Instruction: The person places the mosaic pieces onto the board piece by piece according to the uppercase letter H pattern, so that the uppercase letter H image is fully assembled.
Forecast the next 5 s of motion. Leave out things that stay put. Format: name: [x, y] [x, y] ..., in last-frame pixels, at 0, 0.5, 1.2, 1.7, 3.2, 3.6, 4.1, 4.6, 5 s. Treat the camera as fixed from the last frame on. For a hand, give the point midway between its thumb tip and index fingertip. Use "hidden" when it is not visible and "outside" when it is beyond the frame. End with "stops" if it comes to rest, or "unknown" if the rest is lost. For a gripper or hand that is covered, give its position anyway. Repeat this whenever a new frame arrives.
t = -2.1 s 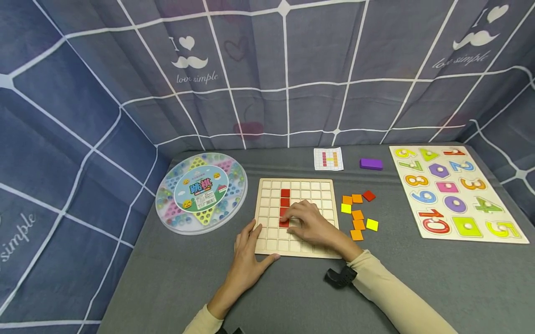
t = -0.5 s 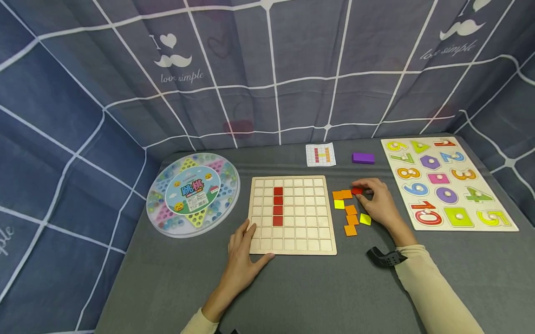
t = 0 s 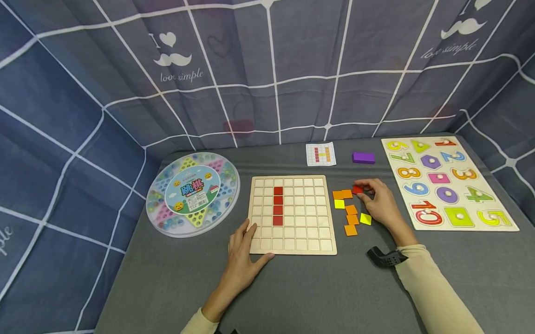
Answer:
red square tile: [357, 190] [357, 190] [356, 191] [353, 190] [277, 231] stops
right hand: [357, 189] [358, 188] [357, 189] [353, 190] [273, 237] [274, 237] [274, 237] [291, 233] [334, 208]

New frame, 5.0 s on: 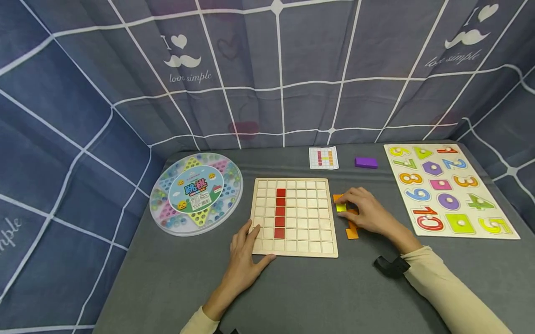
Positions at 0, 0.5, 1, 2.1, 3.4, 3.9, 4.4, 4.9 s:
yellow square tile: [341, 208] [341, 208] [341, 208] [342, 208] [304, 207] [291, 213] stops
right hand: [336, 211] [343, 211] [343, 211] [344, 210] [304, 211] [291, 215] stops

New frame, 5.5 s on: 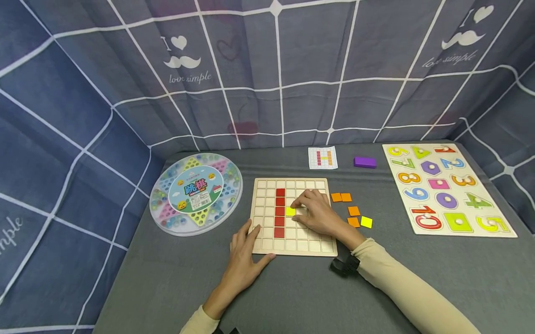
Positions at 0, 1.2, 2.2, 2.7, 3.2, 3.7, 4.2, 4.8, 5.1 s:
yellow square tile: [366, 222] [366, 220] [366, 221] [365, 221] [365, 221] [355, 215] [312, 209] [301, 211] [301, 211]
right hand: [291, 215] [361, 219] [364, 223] [363, 222] [363, 223] [352, 218] [308, 213] [296, 213] [296, 214]

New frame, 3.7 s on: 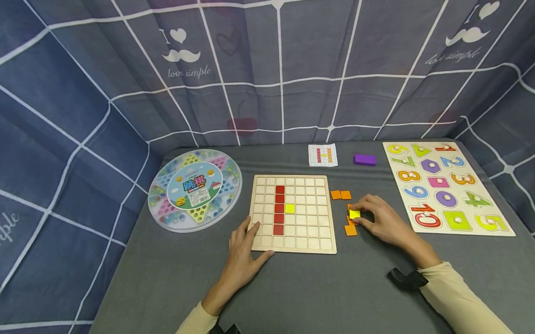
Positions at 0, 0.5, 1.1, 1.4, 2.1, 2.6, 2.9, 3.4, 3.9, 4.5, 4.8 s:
yellow square tile: [354, 213] [311, 207] [300, 209] stops
right hand: [352, 216] [308, 211] [296, 211] [296, 212] [297, 212] [313, 208] [328, 200] [333, 195] stops

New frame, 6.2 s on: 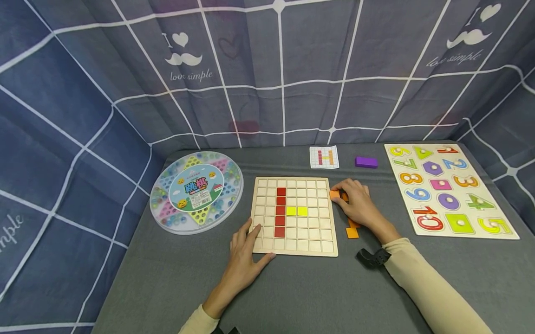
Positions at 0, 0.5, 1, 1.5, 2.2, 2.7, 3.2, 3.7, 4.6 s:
orange square tile: [334, 194] [315, 190] stops
right hand: [331, 195] [312, 192] [308, 193] [308, 193] [309, 194] [310, 195] [323, 194] [344, 197] [346, 197]

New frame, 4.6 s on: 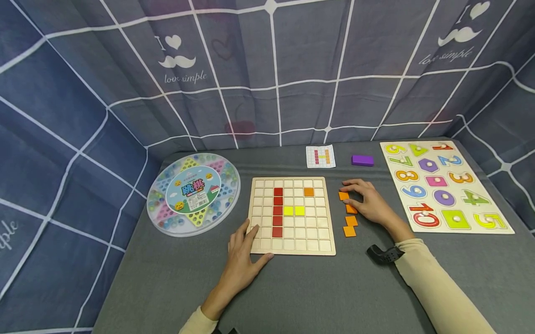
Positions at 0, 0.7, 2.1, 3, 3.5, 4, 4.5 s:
orange square tile: [344, 196] [344, 196] [336, 195] [309, 201] stops
right hand: [342, 196] [343, 196] [334, 197] [306, 203] [306, 203] [307, 203] [327, 211]

